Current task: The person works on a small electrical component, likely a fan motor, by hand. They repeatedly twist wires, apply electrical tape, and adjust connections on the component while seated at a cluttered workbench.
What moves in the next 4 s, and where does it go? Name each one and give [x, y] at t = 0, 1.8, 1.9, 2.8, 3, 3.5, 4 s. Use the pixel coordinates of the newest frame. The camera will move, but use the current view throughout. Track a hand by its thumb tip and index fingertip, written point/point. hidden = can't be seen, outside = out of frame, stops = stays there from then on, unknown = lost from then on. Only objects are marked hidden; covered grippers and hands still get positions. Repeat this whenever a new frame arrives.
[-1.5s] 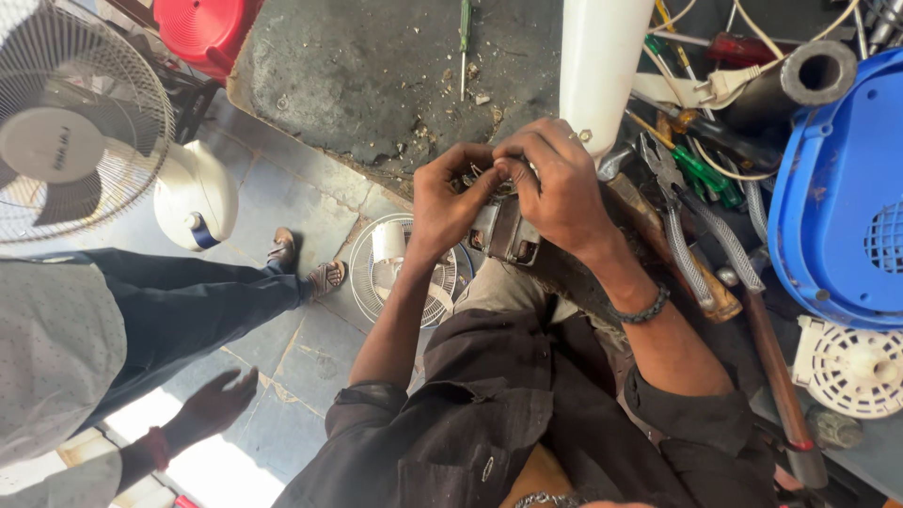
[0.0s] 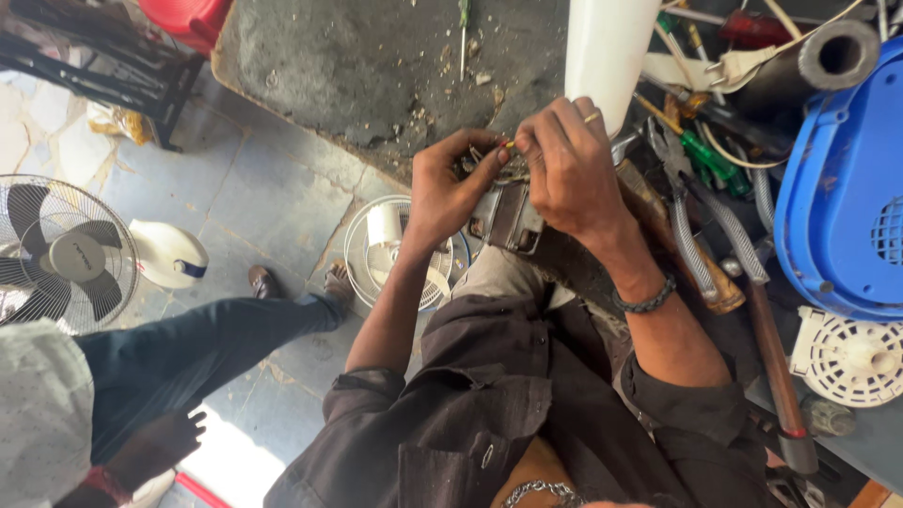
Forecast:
black electrical tape roll: hidden hidden hidden hidden [568, 103] [558, 119] [543, 118]
left hand: [503, 156]/[500, 142] outside outside unknown
right hand: [523, 134]/[529, 139] [563, 96]/[561, 95] [561, 96]/[560, 94] [534, 120]/[596, 57] [532, 129]/[623, 48] [542, 135]/[576, 79] [528, 141]/[565, 81]

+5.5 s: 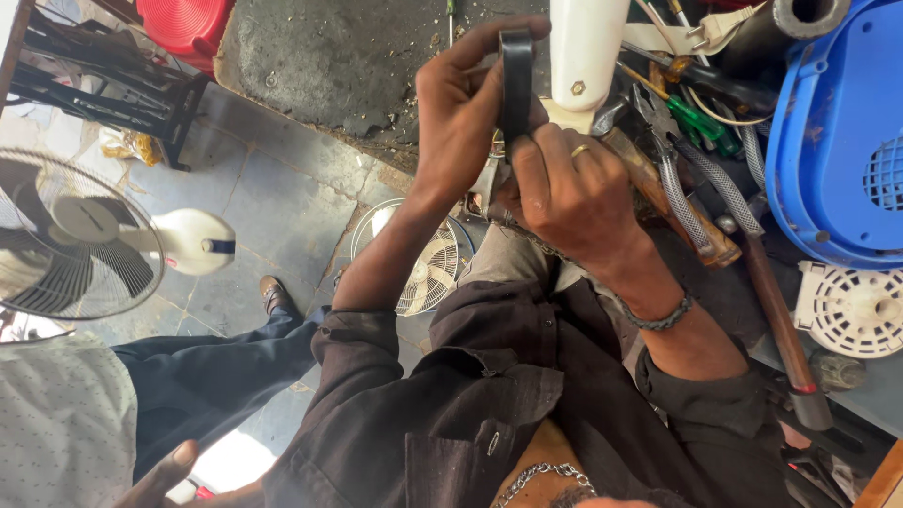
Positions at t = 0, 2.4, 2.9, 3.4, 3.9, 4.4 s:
black electrical tape roll: [516, 73] [513, 51] [509, 51] [503, 50] [495, 49] [495, 49]
black tape strip: hidden [606, 124] [540, 109] [529, 107] [520, 105] [512, 106]
left hand: [513, 60]/[533, 24] [507, 44]/[486, 54] [530, 114]/[537, 106] [508, 72]/[501, 39] [499, 120]/[495, 81] [501, 122]/[502, 101]
right hand: [494, 168]/[533, 147] [609, 103]/[614, 111] [543, 112]/[565, 103] [584, 76]/[576, 73] [532, 112]/[527, 103] [525, 119]/[521, 112]

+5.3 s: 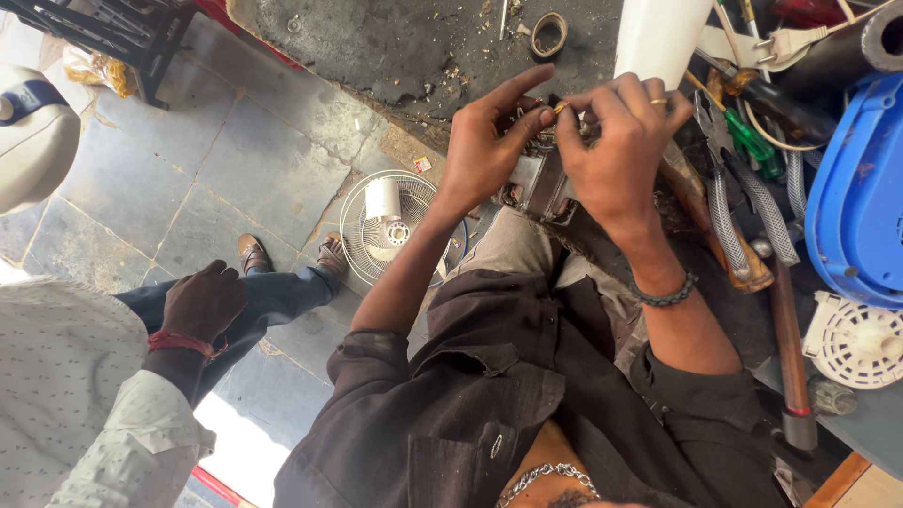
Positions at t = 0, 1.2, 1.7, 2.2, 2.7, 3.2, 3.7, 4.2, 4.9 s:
colored fan motor wires: [556, 111] [554, 128] [571, 129] [564, 135] [556, 135] [568, 137] [561, 138] stops
black tape strip: [553, 102] [554, 108] [573, 119] hidden hidden hidden hidden hidden hidden
left hand: [545, 116]/[547, 63] [551, 122]/[552, 117] [560, 132]/[569, 105] [555, 129]/[559, 110] [566, 144]/[563, 127] [552, 130]/[551, 123] [564, 140]/[563, 128] [562, 144]/[560, 134] [550, 138]/[550, 131]
right hand: [564, 109]/[571, 109] [578, 135]/[561, 118] [575, 136]/[590, 131] [596, 132]/[593, 108] [580, 114]/[586, 136] [576, 134]/[586, 135] [576, 149]/[585, 136] [576, 155]/[583, 138] [570, 145]/[577, 143]

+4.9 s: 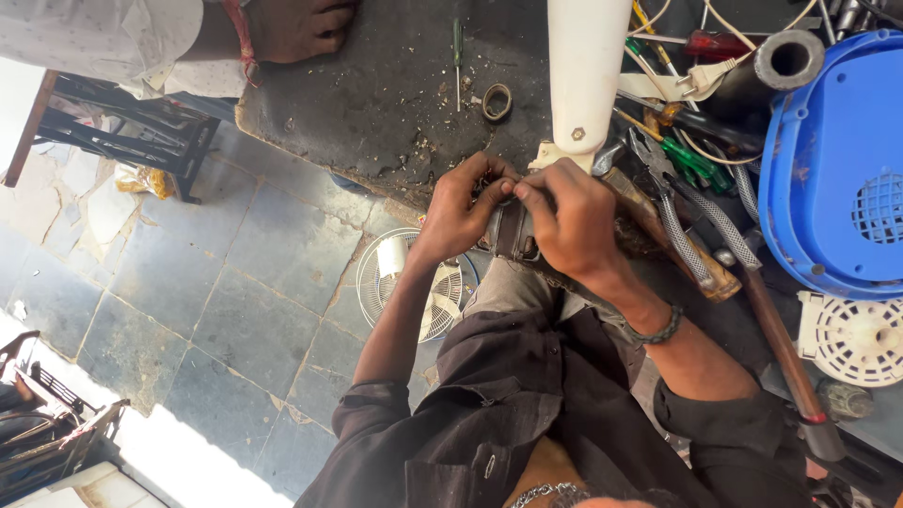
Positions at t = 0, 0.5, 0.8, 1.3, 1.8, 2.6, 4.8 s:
black electrical tape roll: [497, 102] [497, 102] [497, 102] [497, 102] [493, 97] [498, 69] [504, 105]
left hand: [505, 183]/[505, 176] [502, 183]/[503, 179] [499, 175]/[499, 170] [496, 147]/[501, 134] [483, 83]/[501, 75] [499, 78]/[512, 30] [502, 89]/[488, 73]
right hand: [523, 185]/[529, 183] [533, 195]/[523, 176] [512, 189]/[517, 179] [527, 183]/[531, 179] [550, 167]/[559, 166] [529, 96]/[511, 75] [594, 158]/[610, 158]

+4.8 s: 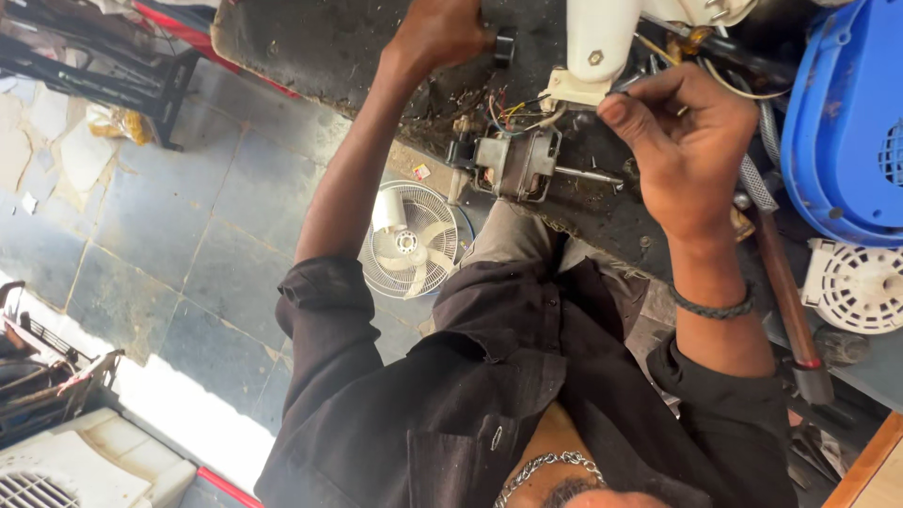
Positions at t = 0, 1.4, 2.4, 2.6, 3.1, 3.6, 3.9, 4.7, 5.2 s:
colored fan motor wires: [516, 113] [511, 124] [505, 111] [502, 113] [507, 120] stops
black tape strip: [618, 93] [516, 70] [503, 74] [504, 84] [506, 100] [504, 96] [502, 94] [506, 110] hidden
left hand: [501, 26]/[484, 8] [499, 114]/[496, 81] [499, 110]/[498, 97] [497, 113]/[489, 84] [498, 117]/[497, 106] stops
right hand: [605, 102]/[623, 103] [526, 88]/[532, 69] [515, 70]/[522, 63] [518, 88]/[516, 75] [514, 96]/[516, 97] [505, 111]/[510, 106] [525, 105]/[502, 102] [526, 107]/[521, 102] [510, 101]/[516, 100]

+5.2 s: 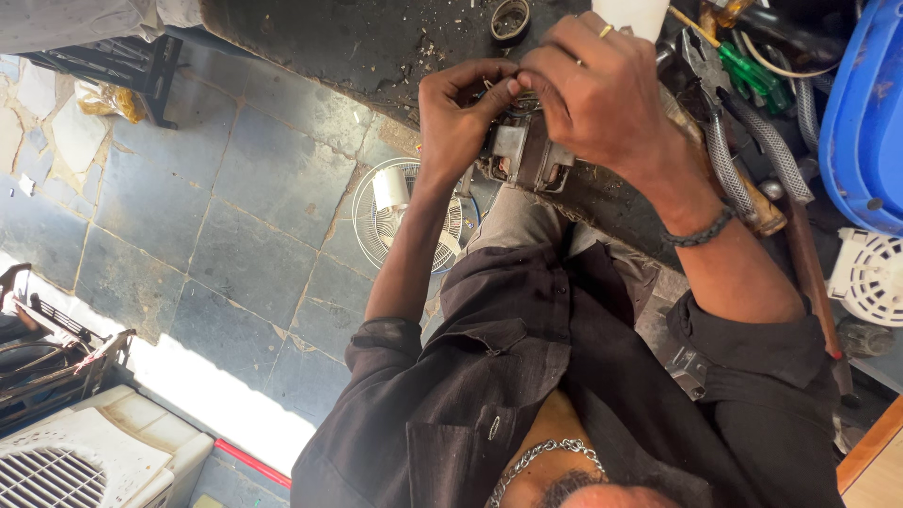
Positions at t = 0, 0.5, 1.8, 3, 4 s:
colored fan motor wires: [519, 96] [522, 99] [527, 100] [528, 95] [539, 107]
left hand: [517, 83]/[517, 69] [529, 90]/[529, 83] [524, 90]/[525, 81] [524, 86]/[526, 78] [491, 49]/[495, 30]
right hand: [530, 68]/[537, 67] [540, 62]/[568, 80] [545, 82]/[548, 78] [556, 91]/[554, 73] [596, 142]/[600, 137]

